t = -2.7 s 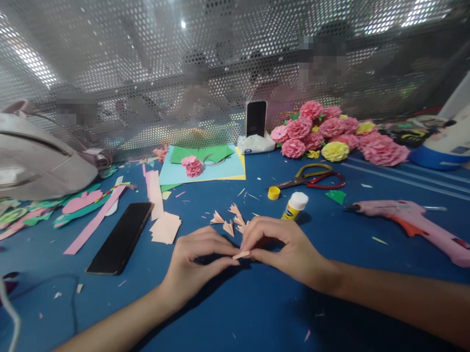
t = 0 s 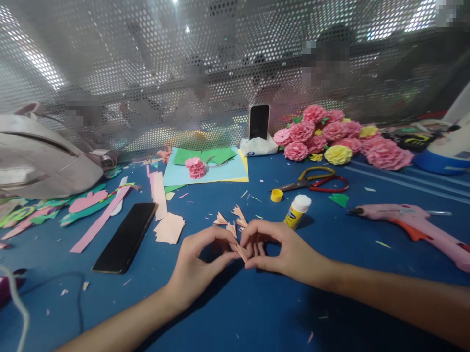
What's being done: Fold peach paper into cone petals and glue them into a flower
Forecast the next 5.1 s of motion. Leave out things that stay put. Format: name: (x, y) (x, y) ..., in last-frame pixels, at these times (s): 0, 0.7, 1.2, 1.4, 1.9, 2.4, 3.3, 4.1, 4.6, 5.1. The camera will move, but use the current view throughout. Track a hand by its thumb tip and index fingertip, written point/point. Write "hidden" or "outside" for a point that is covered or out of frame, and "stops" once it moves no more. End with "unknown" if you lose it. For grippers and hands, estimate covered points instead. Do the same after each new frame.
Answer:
peach paper cone petal: (242, 252) (241, 254) (245, 257) (247, 261) (247, 265) (247, 269) (249, 279) (245, 268) (244, 255) (241, 255)
left hand: (241, 253)/(239, 249) (241, 253)/(240, 255) (244, 256)/(242, 260) (247, 260)/(242, 264) (246, 261)/(245, 259) (246, 264)/(243, 265) (249, 277)/(248, 278) (251, 270)/(245, 261) (241, 253)/(242, 258) (240, 247)/(242, 253)
right hand: (242, 265)/(243, 248) (244, 265)/(248, 248) (246, 255)/(242, 247) (246, 264)/(248, 256) (245, 258)/(249, 259) (245, 264)/(251, 267) (245, 278)/(249, 271) (243, 275)/(247, 260) (241, 257)/(249, 253) (241, 249)/(248, 252)

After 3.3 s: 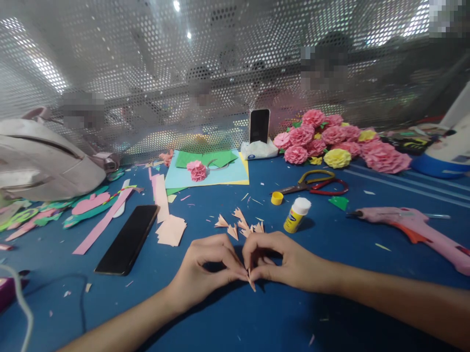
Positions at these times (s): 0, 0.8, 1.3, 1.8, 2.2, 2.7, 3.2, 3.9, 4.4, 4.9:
peach paper cone petal: (250, 281) (246, 269) (245, 257) (242, 257) (243, 258) (244, 257) (244, 255) (243, 251) (246, 280) (250, 282)
left hand: (250, 279)/(249, 280) (252, 271)/(246, 263) (242, 255)/(243, 259) (241, 249)/(243, 255) (243, 251)/(245, 259) (246, 261)/(247, 262) (241, 257)/(235, 249) (244, 263)/(241, 252) (255, 282)/(246, 304) (256, 277)/(250, 311)
right hand: (246, 279)/(250, 272) (244, 277)/(248, 261) (242, 259)/(250, 255) (242, 251)/(249, 254) (243, 251)/(250, 255) (245, 257)/(251, 252) (244, 251)/(253, 257) (246, 251)/(249, 267) (252, 281)/(277, 292) (255, 284)/(280, 297)

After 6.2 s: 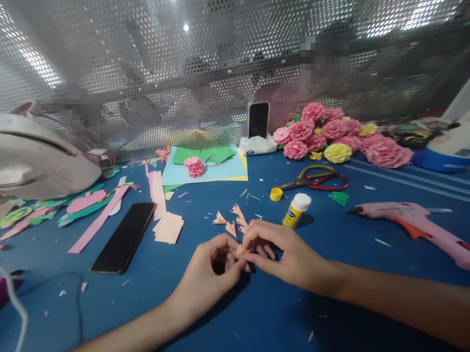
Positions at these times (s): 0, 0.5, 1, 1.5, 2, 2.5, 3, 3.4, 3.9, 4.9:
left hand: (250, 258)/(245, 265) (247, 263)/(247, 269) (247, 259)/(245, 267) (245, 254)/(248, 261) (246, 251)/(250, 260) (246, 254)/(249, 266) (240, 248)/(244, 258) (241, 251)/(244, 265) (240, 259)/(247, 272) (243, 250)/(233, 256)
right hand: (245, 257)/(243, 253) (250, 257)/(249, 256) (251, 258)/(250, 261) (245, 250)/(250, 250) (243, 254)/(249, 250) (242, 255)/(256, 256) (244, 244)/(248, 248) (242, 258)/(248, 253) (240, 263)/(251, 258) (309, 194)/(303, 176)

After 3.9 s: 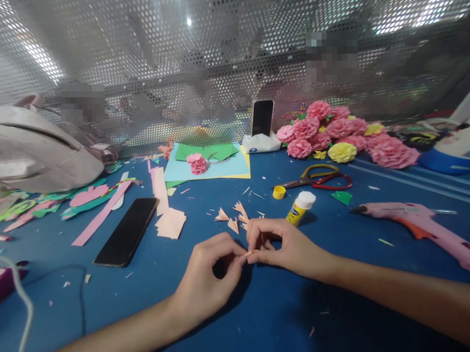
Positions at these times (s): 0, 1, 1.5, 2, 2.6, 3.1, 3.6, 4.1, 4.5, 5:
peach paper cone petal: (249, 254) (240, 242) (234, 241) (233, 236) (230, 235) (226, 228) (227, 231) stops
yellow glue stick: (300, 208) (300, 208) (279, 199) (254, 227) (252, 241) (247, 229) (251, 226) (248, 248) stops
left hand: (243, 255)/(250, 268) (247, 246)/(236, 251) (246, 246)/(232, 251) (246, 243)/(237, 247) (237, 235)/(238, 246) (235, 231)/(236, 236) (235, 234)/(235, 244) (239, 237)/(237, 247) stops
right hand: (244, 259)/(254, 254) (314, 192)/(309, 173) (278, 203)/(269, 191) (235, 236)/(246, 229) (233, 253)/(240, 241) (237, 239)/(229, 227) (239, 244)/(235, 228) (240, 249)/(229, 240) stops

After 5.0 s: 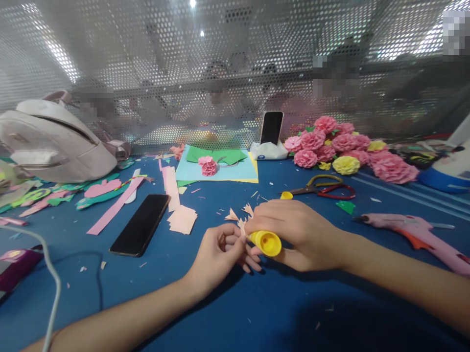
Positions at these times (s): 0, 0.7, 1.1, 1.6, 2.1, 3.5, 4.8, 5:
peach paper cone petal: (243, 229) (244, 229) (245, 231) (245, 230) (244, 229) (246, 236) (251, 241) (258, 251)
yellow glue stick: (264, 241) (271, 234) (267, 237) (272, 233) (278, 227) (276, 187) (291, 188) (291, 188)
left hand: (255, 233)/(252, 243) (253, 231)/(249, 243) (255, 233)/(251, 245) (254, 232)/(249, 244) (252, 231)/(248, 243) (249, 235)/(253, 240) (249, 238)/(258, 241) (256, 247)/(268, 250)
right hand: (259, 243)/(249, 236) (260, 241)/(254, 233) (258, 244)/(253, 238) (260, 244)/(256, 237) (264, 240)/(257, 228) (264, 189)/(259, 180) (260, 223)/(259, 223) (254, 229)/(257, 229)

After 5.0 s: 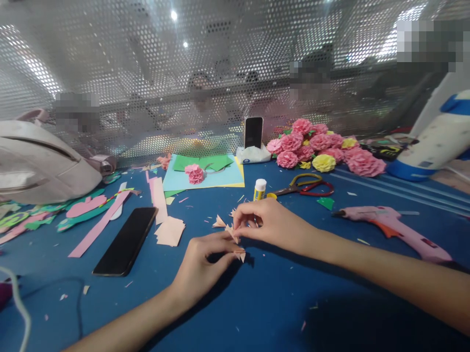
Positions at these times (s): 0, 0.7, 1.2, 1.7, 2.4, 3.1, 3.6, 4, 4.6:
peach paper cone petal: (241, 255) (235, 247) (243, 259) (242, 256) (249, 267) (247, 267) (247, 269) (249, 271) (250, 277)
peach paper cone petal: (232, 234) (228, 233) (232, 239) (228, 236) (234, 244) (232, 243) (232, 244) (233, 245) (235, 250)
left hand: (238, 252)/(249, 253) (240, 246)/(245, 251) (245, 258)/(253, 265) (243, 253)/(252, 257) (246, 263)/(258, 268) (243, 262)/(255, 265) (244, 263)/(256, 268) (243, 265)/(257, 272) (246, 271)/(260, 278)
right hand: (236, 234)/(238, 234) (234, 234)/(229, 223) (232, 245)/(234, 240) (227, 233)/(230, 238) (230, 246)/(236, 248) (229, 237)/(233, 248) (233, 250)/(232, 249) (232, 253)/(236, 252) (232, 246)/(235, 251)

